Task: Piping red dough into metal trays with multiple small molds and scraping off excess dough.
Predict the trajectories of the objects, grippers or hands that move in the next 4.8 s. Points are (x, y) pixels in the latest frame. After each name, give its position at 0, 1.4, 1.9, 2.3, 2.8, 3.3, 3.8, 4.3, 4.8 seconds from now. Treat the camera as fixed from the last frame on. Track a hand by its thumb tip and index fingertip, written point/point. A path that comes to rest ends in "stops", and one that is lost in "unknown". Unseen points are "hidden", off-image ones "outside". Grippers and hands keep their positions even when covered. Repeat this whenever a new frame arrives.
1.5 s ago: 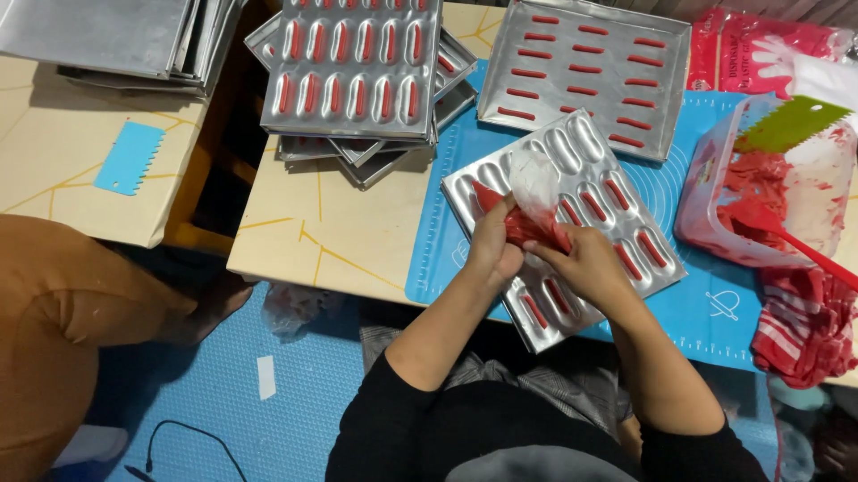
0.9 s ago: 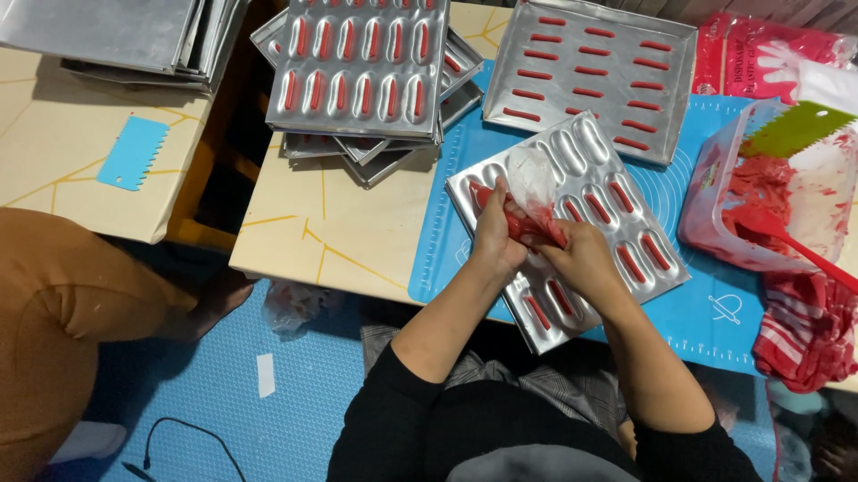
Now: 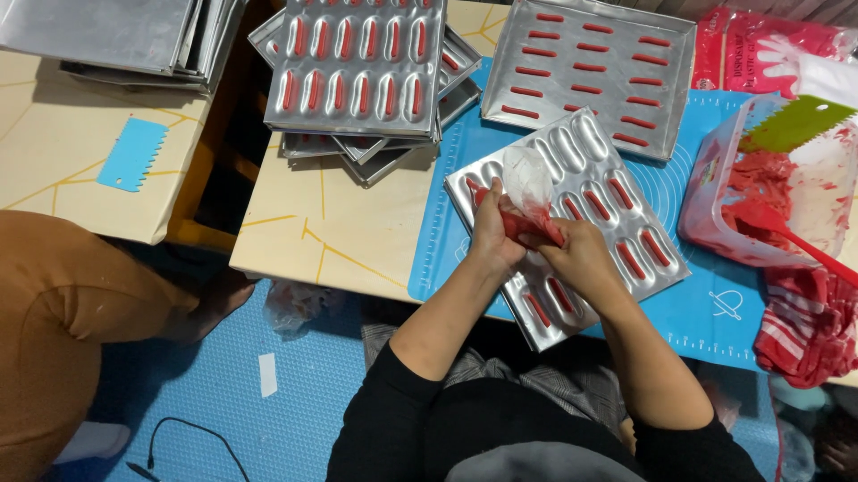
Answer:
piping bag of red dough: (527, 222) (535, 240) (537, 242) (540, 240) (538, 232) (544, 226) (556, 208) stops
left hand: (496, 165)/(502, 196) (510, 185)/(513, 217) (515, 186)/(514, 224) (511, 191)/(511, 228) (510, 193)/(508, 225) (521, 196)/(519, 218) (509, 173)/(530, 182) (504, 164)/(526, 179) (503, 166)/(522, 178)
right hand: (535, 251)/(543, 250) (544, 268)/(557, 268) (547, 271)/(562, 273) (552, 267)/(565, 267) (539, 257)/(557, 261) (546, 239)/(566, 251) (551, 226)/(563, 234) (566, 226)/(574, 236) (564, 225)/(570, 232)

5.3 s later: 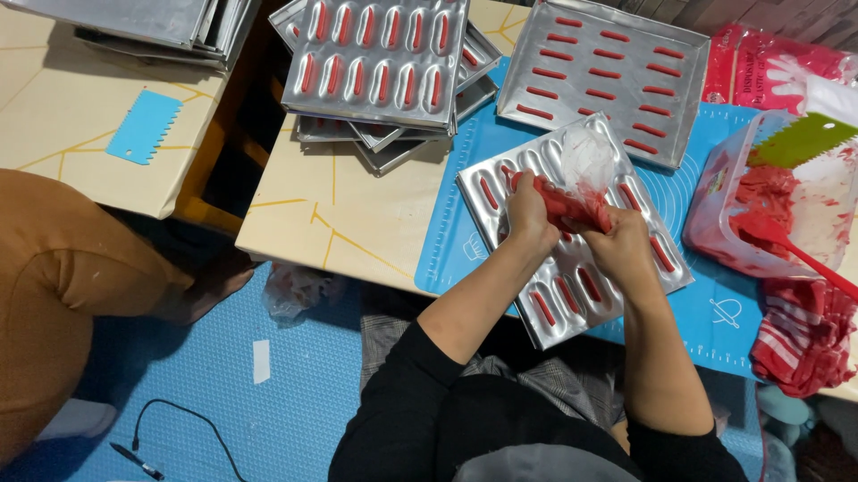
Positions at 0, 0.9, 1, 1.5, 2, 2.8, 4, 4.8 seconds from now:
piping bag of red dough: (570, 205) (576, 219) (577, 221) (580, 226) (579, 226) (601, 219) (607, 250) (599, 210)
left hand: (525, 170)/(539, 182) (534, 184)/(546, 195) (535, 186)/(548, 196) (540, 192)/(548, 201) (538, 197)/(548, 204) (635, 227)/(620, 225) (591, 190)/(599, 210) (555, 161)/(568, 178)
right hand: (581, 232)/(583, 237) (580, 235)/(591, 246) (584, 237)/(593, 249) (582, 239)/(595, 252) (586, 245)/(596, 251) (614, 241)/(620, 255) (609, 270)/(618, 291) (582, 216)/(606, 244)

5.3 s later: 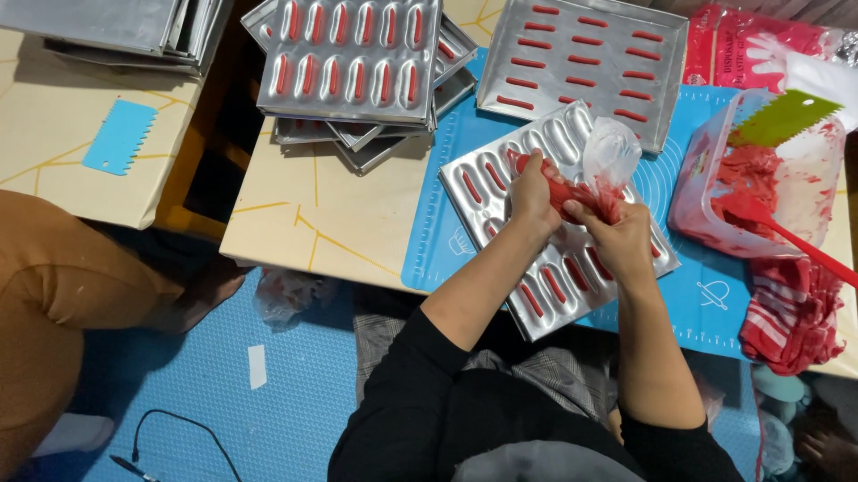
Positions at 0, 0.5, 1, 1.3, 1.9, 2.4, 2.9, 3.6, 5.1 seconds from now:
piping bag of red dough: (575, 194) (573, 194) (573, 195) (574, 198) (583, 209) (586, 211) (588, 215) (584, 214) (597, 188)
left hand: (531, 147)/(545, 164) (526, 148)/(543, 165) (526, 150)/(543, 168) (525, 151)/(541, 172) (533, 159)/(543, 183) (538, 162)/(548, 187) (544, 166)/(553, 191) (540, 168)/(550, 192) (550, 140)/(565, 151)
right hand: (556, 200)/(580, 226) (558, 204)/(571, 213) (558, 204)/(573, 213) (559, 204)/(576, 220) (566, 209)/(582, 227) (567, 213)/(583, 228) (578, 219)/(592, 235) (573, 215)/(587, 230) (585, 195)/(593, 197)

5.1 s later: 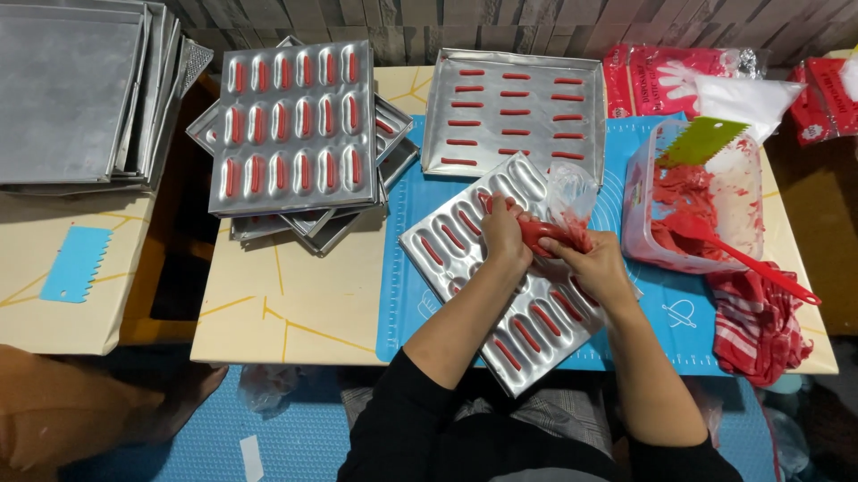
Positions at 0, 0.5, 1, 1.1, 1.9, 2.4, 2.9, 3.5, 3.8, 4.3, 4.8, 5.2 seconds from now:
piping bag of red dough: (547, 233) (545, 236) (548, 240) (547, 240) (556, 246) (560, 251) (561, 250) (554, 239) (600, 235) (691, 264) (689, 266) (659, 271)
metal tray with oval molds: (517, 270) (517, 270) (517, 270) (517, 270) (517, 270) (517, 270) (517, 270) (517, 270) (517, 270) (514, 268) (506, 267) (495, 284)
left hand: (495, 193)/(510, 201) (497, 198)/(511, 203) (504, 201)/(516, 205) (503, 200)/(516, 206) (517, 210)/(523, 214) (518, 212)/(529, 220) (515, 211)/(527, 219) (515, 210)/(525, 216) (494, 259)/(536, 264) (496, 395)/(499, 384) (486, 396)/(492, 379) (450, 407)/(447, 406)
right hand: (536, 244)/(545, 244) (537, 248)/(546, 249) (537, 250)/(547, 254) (541, 251)/(551, 255) (544, 257)/(555, 264) (551, 262)/(563, 267) (553, 260)/(565, 266) (553, 252)/(563, 256) (591, 236)/(602, 238) (706, 278)/(696, 273) (703, 282)/(691, 281) (670, 284)/(670, 279)

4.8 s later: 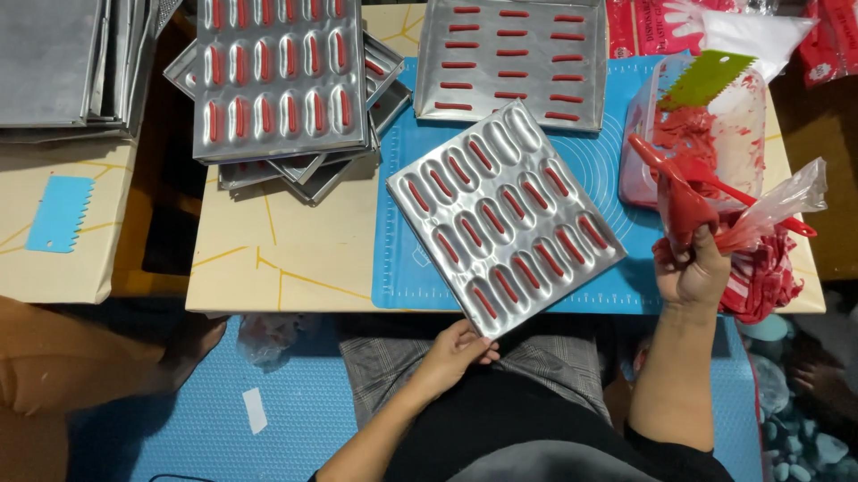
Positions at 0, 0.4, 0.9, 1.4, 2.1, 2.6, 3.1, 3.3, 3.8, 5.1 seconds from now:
piping bag of red dough: (692, 210) (662, 216) (569, 234) (544, 237) (531, 228) (561, 209) (568, 189) (563, 185) (562, 181) (568, 189)
left hand: (485, 342)/(491, 328) (451, 348)/(447, 349) (601, 239)/(586, 242) (556, 212)/(559, 232) (523, 168)/(522, 200) (551, 135)/(545, 163) (534, 122)/(539, 151) (517, 124)/(530, 148) (514, 127)/(528, 147) (516, 138)/(528, 160)
right hand: (706, 226)/(692, 226) (672, 228)/(672, 224) (564, 251)/(587, 227) (544, 254)/(566, 221) (536, 252)/(550, 226) (564, 234)/(576, 218) (563, 201)/(573, 202) (553, 193)/(566, 198) (545, 188)/(559, 195) (555, 193)/(567, 193)

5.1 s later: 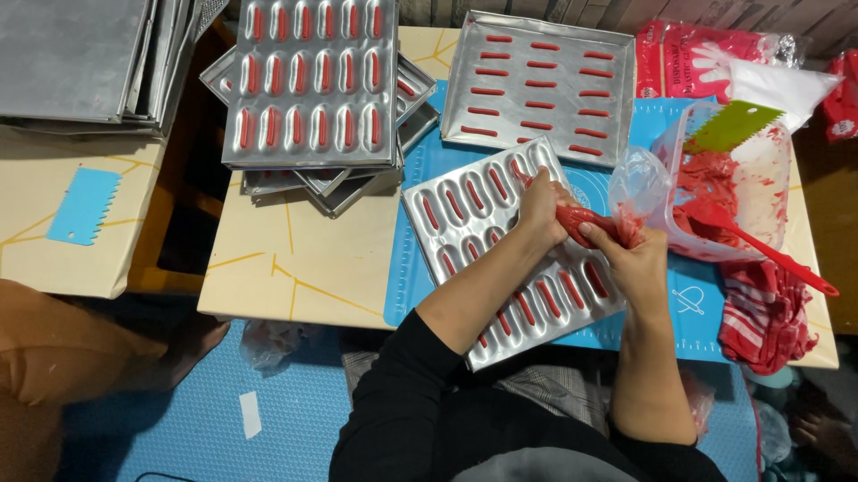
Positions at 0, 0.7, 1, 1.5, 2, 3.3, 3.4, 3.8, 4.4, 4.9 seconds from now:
piping bag of red dough: (586, 222) (588, 232) (587, 232) (589, 223) (594, 225) (610, 228) (612, 229) (621, 217) (607, 209) (604, 210)
left hand: (536, 166)/(546, 189) (540, 175)/(547, 198) (540, 179)/(546, 200) (569, 182)/(565, 196) (582, 195)/(578, 207) (590, 172)/(600, 190) (588, 167)/(600, 188) (578, 155)/(600, 172) (556, 154)/(575, 166) (554, 155)/(574, 169)
right hand: (573, 226)/(585, 227) (577, 238)/(590, 247) (577, 238)/(592, 250) (585, 224)/(594, 237) (582, 223)/(593, 234) (599, 239)/(613, 262) (601, 240)/(616, 267) (629, 219)/(638, 237) (606, 205)/(613, 215) (603, 205)/(610, 214)

